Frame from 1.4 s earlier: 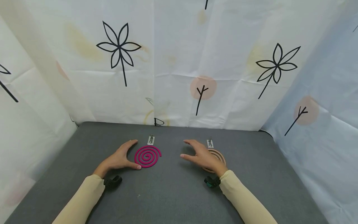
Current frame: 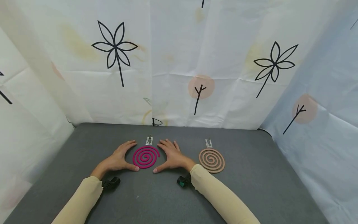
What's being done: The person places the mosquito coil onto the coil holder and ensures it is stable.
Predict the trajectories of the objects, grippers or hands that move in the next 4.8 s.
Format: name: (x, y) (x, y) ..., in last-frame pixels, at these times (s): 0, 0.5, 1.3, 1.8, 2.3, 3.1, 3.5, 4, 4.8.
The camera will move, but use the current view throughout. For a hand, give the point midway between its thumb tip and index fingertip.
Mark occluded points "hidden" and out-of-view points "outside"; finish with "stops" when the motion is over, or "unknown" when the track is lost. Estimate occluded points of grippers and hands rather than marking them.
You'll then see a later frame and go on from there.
right hand: (154, 157) (154, 157) (152, 157) (151, 157) (152, 157) (156, 150) (156, 150) (155, 154) (156, 155)

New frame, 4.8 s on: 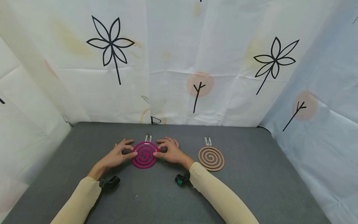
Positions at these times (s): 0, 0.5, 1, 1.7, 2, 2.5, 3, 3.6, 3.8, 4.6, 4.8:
magenta spiral mosquito coil: (145, 155) (146, 145) (147, 136) (148, 132) stops
left hand: (135, 155) (136, 144) (138, 136) (140, 131) (139, 132) stops
right hand: (155, 155) (154, 145) (155, 137) (155, 131) stops

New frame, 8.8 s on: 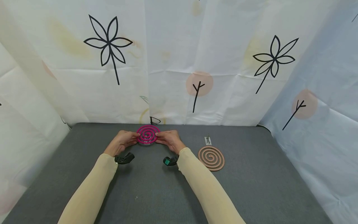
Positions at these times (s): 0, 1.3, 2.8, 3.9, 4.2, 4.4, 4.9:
left hand: (138, 135) (137, 135) (127, 138) (179, 159) (189, 163) (195, 163) (200, 159)
right hand: (154, 135) (155, 136) (179, 140) (219, 147) (221, 151) (220, 152) (217, 154)

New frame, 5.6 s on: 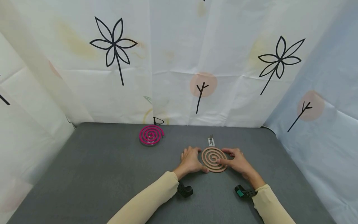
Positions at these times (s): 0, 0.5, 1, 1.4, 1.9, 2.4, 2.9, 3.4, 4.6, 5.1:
tan spiral mosquito coil: (214, 159) (215, 159) (216, 160) (216, 159) (216, 159) (215, 158) (215, 155) (215, 149) (214, 142) (213, 139)
left hand: (205, 161) (206, 162) (207, 162) (207, 162) (205, 155) (204, 152) (204, 148) (204, 143) (203, 137) (203, 135)
right hand: (219, 156) (220, 155) (223, 153) (223, 152) (224, 151) (223, 151) (224, 149) (225, 145) (222, 138) (221, 136)

